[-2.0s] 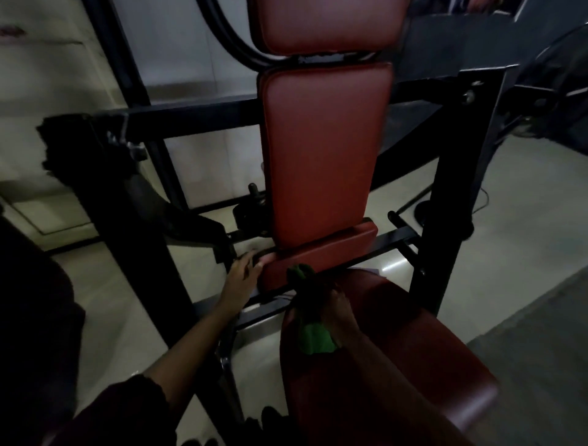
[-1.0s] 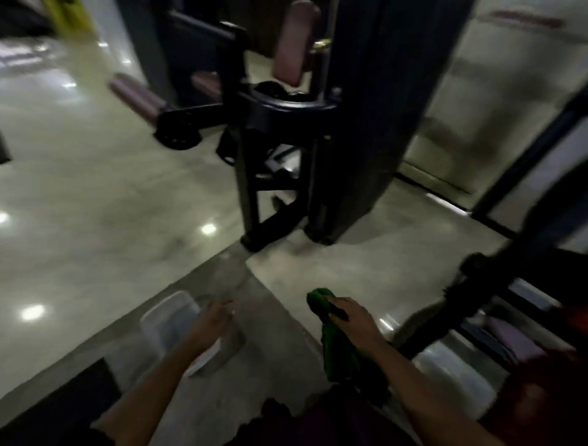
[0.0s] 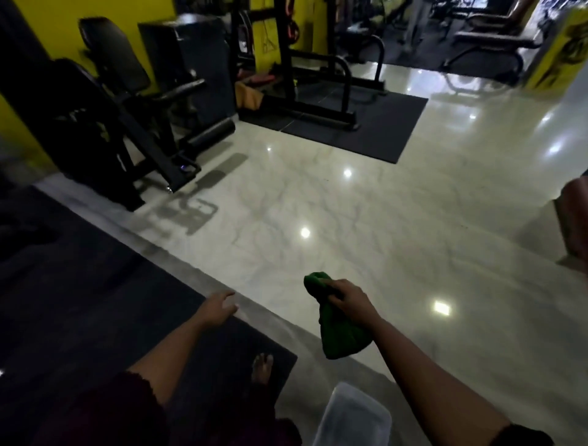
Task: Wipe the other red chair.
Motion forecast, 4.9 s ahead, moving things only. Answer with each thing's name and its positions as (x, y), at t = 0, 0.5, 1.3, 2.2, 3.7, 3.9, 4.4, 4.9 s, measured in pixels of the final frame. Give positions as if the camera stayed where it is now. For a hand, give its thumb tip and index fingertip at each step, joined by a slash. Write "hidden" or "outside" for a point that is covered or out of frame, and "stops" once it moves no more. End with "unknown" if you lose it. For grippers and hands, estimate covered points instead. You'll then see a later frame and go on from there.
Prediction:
green towel: (337, 318) (372, 223) (518, 166) outside outside outside outside outside
left hand: (237, 301)/(234, 288) (301, 190)/(300, 186) (466, 137)/(467, 138) outside outside outside outside outside
right hand: (330, 290)/(321, 272) (372, 207)/(373, 199) (527, 154)/(534, 151) outside outside outside outside outside

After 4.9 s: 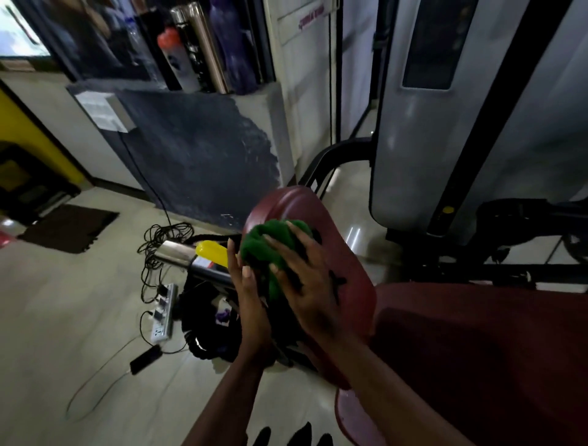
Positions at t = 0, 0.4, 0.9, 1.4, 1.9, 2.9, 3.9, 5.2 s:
green towel: (280, 260) (280, 232) (322, 223) (316, 273) (336, 314) (345, 272) (354, 340) (367, 343)
left hand: (253, 263)/(236, 237) (262, 256)/(241, 234) (280, 255)/(239, 234) (284, 276)/(243, 251) (311, 302)/(252, 283) (312, 308)/(252, 286) (330, 335)/(284, 319) (332, 333)/(281, 316)
right hand: (272, 265)/(269, 234) (257, 221)/(258, 200) (318, 198)/(328, 194) (329, 245)/(332, 235) (334, 305)/(342, 286) (349, 243)/(356, 235) (356, 316)/(365, 306) (371, 313)/(382, 316)

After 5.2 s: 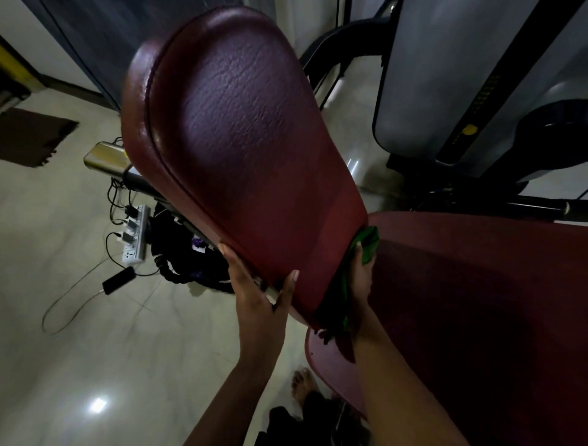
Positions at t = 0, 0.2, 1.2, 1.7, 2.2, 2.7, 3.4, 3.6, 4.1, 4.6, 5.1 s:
green towel: (349, 279) (328, 314) (313, 201) (347, 251) (236, 176) (248, 80) (340, 208) (323, 214) (318, 261) (330, 227) (356, 254)
left hand: (299, 268)/(217, 241) (298, 269)/(217, 244) (241, 243)/(185, 218) (259, 239)/(182, 216) (144, 167)/(107, 139) (176, 160)/(90, 117) (196, 162)/(88, 123) (198, 162)/(87, 117) (280, 235)/(180, 206) (283, 242)/(189, 223) (282, 243)/(192, 228)
right hand: (359, 244)/(372, 248) (345, 278)/(358, 277) (310, 178)/(328, 140) (354, 226)/(361, 223) (207, 181)/(214, 116) (209, 7)/outside (352, 163)/(359, 173) (320, 173)/(348, 180) (325, 236)/(338, 220) (330, 210)/(339, 187) (365, 227)/(372, 231)

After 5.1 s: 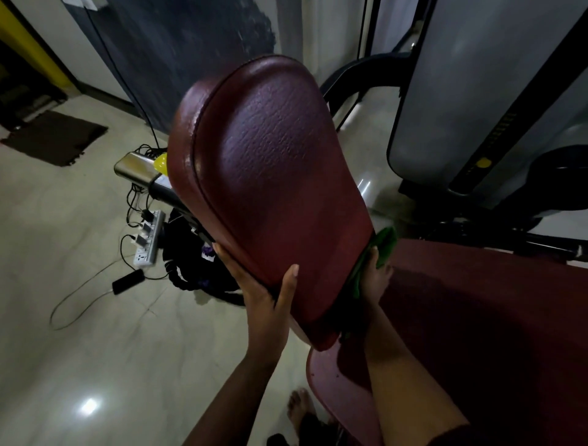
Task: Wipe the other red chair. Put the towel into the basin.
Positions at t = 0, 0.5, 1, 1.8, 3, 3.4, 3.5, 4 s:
green towel: (364, 279) (336, 371) (372, 428) outside hidden hidden hidden hidden
left hand: (296, 266)/(215, 245) (291, 277)/(216, 241) (264, 359)/(266, 326) outside unknown
right hand: (375, 253)/(381, 257) (344, 339)/(354, 330) (374, 405)/(392, 377) outside unknown

